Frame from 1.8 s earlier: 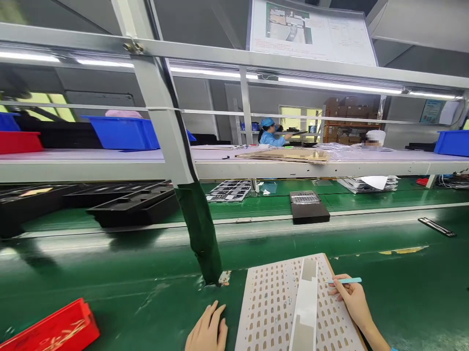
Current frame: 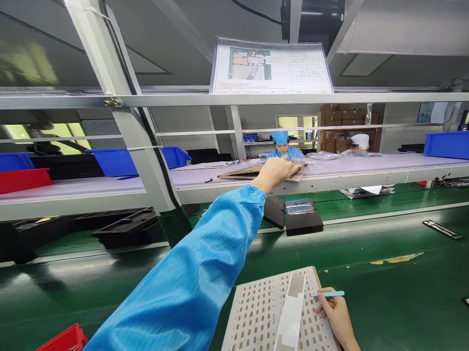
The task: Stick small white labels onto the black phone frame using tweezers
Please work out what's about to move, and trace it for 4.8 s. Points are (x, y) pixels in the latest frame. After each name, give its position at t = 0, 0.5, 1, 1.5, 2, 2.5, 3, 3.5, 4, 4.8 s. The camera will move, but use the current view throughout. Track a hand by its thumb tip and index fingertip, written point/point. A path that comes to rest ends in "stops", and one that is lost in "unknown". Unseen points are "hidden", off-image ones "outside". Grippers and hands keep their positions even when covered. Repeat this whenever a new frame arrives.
light blue tweezers: (330, 294) (330, 294) (330, 294) (331, 294) (331, 293) (331, 293) (332, 293) (331, 183) (317, 169) (316, 168)
left hand: (299, 167)/(287, 172) (293, 162)/(283, 165) (300, 169)/(287, 176) (299, 175)/(286, 180) (287, 178)/(288, 178) (273, 177)/(276, 178) (277, 177)/(279, 175) (280, 176)/(279, 176) stops
right hand: (319, 292)/(316, 294) (320, 291)/(316, 294) (318, 292)/(315, 294) (317, 293)/(316, 294) (320, 291)/(317, 294) (320, 290)/(317, 294) (321, 289)/(319, 293) (314, 182)/(317, 183) (297, 169)/(304, 174) (300, 171)/(302, 177)

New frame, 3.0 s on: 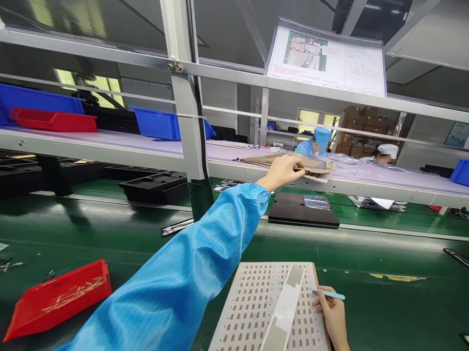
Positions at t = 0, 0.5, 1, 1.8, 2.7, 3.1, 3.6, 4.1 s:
light blue tweezers: (330, 294) (362, 190) (347, 173) (343, 171) (347, 176) (351, 193) (311, 286) (295, 297)
stack of brown backing sheets: (286, 163) (288, 163) (287, 162) (286, 162) (286, 161) (287, 163) (301, 178) hidden
small clear backing film: hidden hidden hidden hidden hidden (317, 183) (279, 284) (271, 301)
left hand: (302, 171)/(302, 170) (304, 170)/(303, 171) (305, 170)/(304, 171) (306, 168)/(303, 171) (304, 169)/(304, 172) (303, 172)/(306, 170) (275, 295)/(277, 291) (270, 302)/(269, 305)
right hand: (321, 288)/(315, 291) (346, 185)/(344, 186) (329, 168)/(330, 174) (326, 170)/(326, 176) (331, 169)/(330, 174) (335, 186)/(334, 188) (297, 282)/(299, 283) (282, 297)/(284, 297)

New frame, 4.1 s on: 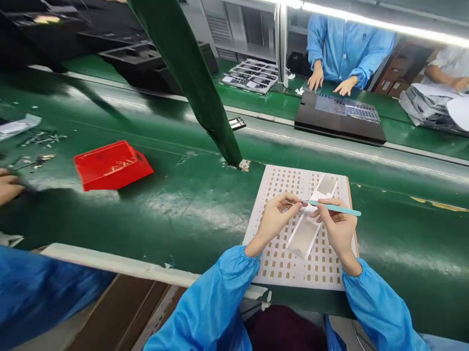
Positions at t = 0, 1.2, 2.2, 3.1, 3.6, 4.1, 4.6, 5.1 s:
light blue tweezers: (334, 208) (328, 214) (331, 206) (334, 208) (349, 209) (360, 213) (363, 213) (366, 212)
black phone frame: (234, 124) (234, 124) (234, 124) (234, 124) (234, 124) (234, 124) (234, 124) (267, 131)
small clear backing film: (304, 204) (301, 209) (303, 207) (296, 211) (149, 311) hidden hidden hidden
tiny dark sticker: hidden hidden hidden (305, 201) (323, 198) (328, 202) (333, 206) (334, 200)
left hand: (302, 204)/(300, 205) (296, 207)/(303, 208) (299, 207)/(303, 206) (292, 210)/(295, 213) (136, 323)/(139, 330) outside (241, 216)/(245, 211) (274, 143)/(263, 127)
right hand: (319, 204)/(319, 204) (313, 213)/(310, 210) (316, 205)/(318, 205) (319, 205)/(321, 204) (334, 204)/(338, 204) (340, 209)/(343, 208) (343, 209)/(344, 210) (348, 208)/(347, 207)

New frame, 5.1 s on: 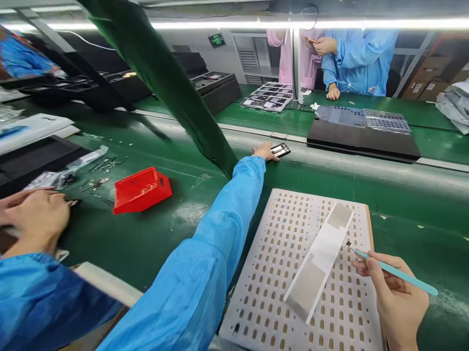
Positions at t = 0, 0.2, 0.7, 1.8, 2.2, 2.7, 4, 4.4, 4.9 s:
light blue tweezers: (396, 272) (396, 272) (353, 264) (307, 252) (307, 253) (354, 276) (341, 275) (306, 253) (306, 253)
black phone frame: (278, 151) (281, 150) (252, 300) (245, 300) (252, 301) (263, 302) (258, 303) (249, 300) (248, 299)
tiny dark sticker: (349, 244) (350, 244) (312, 252) (281, 259) (282, 260) hidden hidden hidden hidden
left hand: (285, 162)/(275, 147) (285, 159)/(275, 143) (276, 317)/(293, 344) (265, 273)/(281, 263) (267, 272)/(284, 259) (278, 265)/(295, 255) (287, 273)/(306, 265) (272, 264)/(282, 259) (272, 264)/(283, 257)
right hand: (368, 260)/(368, 257) (371, 258)/(369, 256) (326, 258)/(332, 255) (286, 256)/(292, 256) (286, 258)/(294, 257) (334, 266)/(338, 266) (318, 267)/(325, 265) (286, 258)/(292, 255) (286, 259)/(292, 255)

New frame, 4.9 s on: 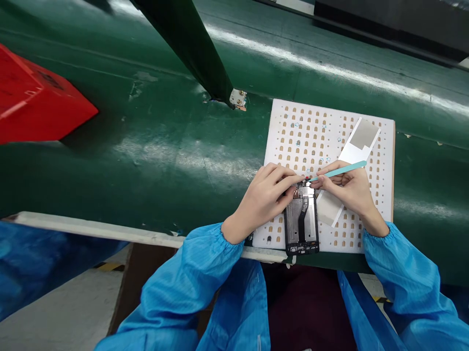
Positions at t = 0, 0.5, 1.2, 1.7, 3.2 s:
light blue tweezers: (338, 172) (339, 171) (340, 173) (341, 175) (330, 207)
right hand: (316, 179)/(317, 176) (316, 180)/(318, 175) (317, 180)/(318, 177) (318, 182)/(318, 179) (315, 195)/(302, 199)

